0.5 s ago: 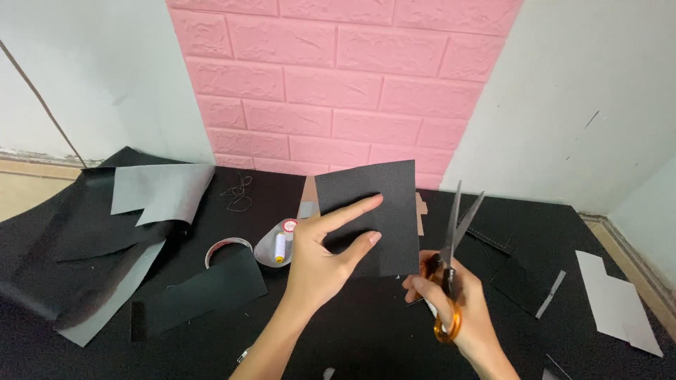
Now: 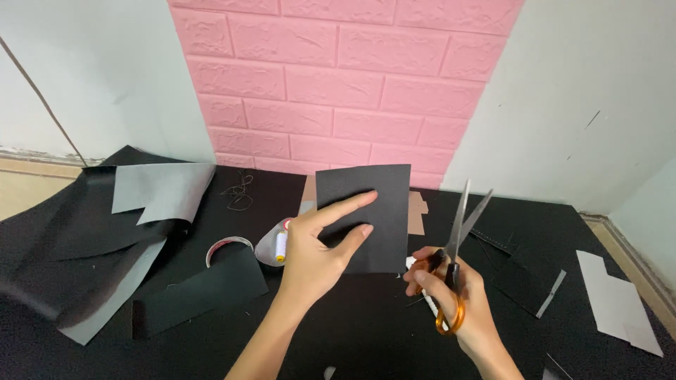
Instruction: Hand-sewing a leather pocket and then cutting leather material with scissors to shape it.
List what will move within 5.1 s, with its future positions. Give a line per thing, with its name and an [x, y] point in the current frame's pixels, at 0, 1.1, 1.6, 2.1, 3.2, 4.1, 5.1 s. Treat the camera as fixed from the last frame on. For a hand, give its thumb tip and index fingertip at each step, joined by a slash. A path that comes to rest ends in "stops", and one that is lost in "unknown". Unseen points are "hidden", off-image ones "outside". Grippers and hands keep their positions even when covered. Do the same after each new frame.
black rectangular leather piece: [365, 220] [392, 284] [423, 234] [397, 245] [377, 210] [393, 251] [458, 214]
orange-handled scissors: [453, 261] [480, 254] [518, 259] [497, 259] [433, 277] [486, 255] [546, 279]
left hand: [368, 226]/[375, 195] [395, 287]/[381, 190] [388, 240]/[371, 239] [383, 228]/[369, 195] [377, 227]/[372, 235] [383, 247]/[362, 185] [381, 234]/[373, 174]
right hand: [415, 270]/[410, 260] [432, 273]/[448, 256] [468, 252]/[487, 250] [439, 264]/[462, 260] [406, 288]/[405, 279] [434, 273]/[449, 257] [481, 259]/[514, 263]

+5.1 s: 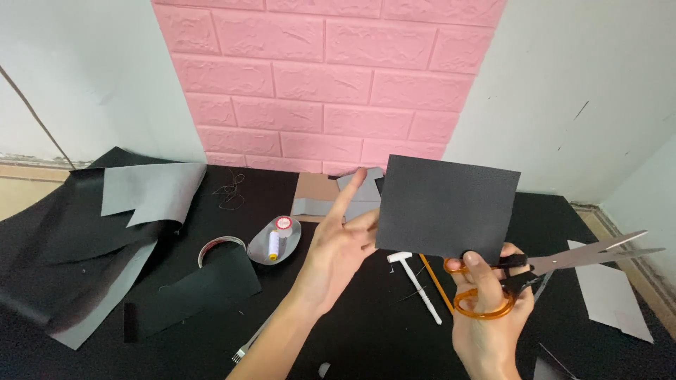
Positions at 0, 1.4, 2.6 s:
black rectangular leather piece: [447, 208] [346, 201] [347, 204]
orange-handled scissors: [533, 270] [411, 283] [417, 278]
left hand: [368, 230]/[361, 170] [337, 212]/[323, 234] [353, 222]/[341, 224]
right hand: [470, 252]/[503, 255] [401, 319]/[384, 295] [389, 307]/[397, 294]

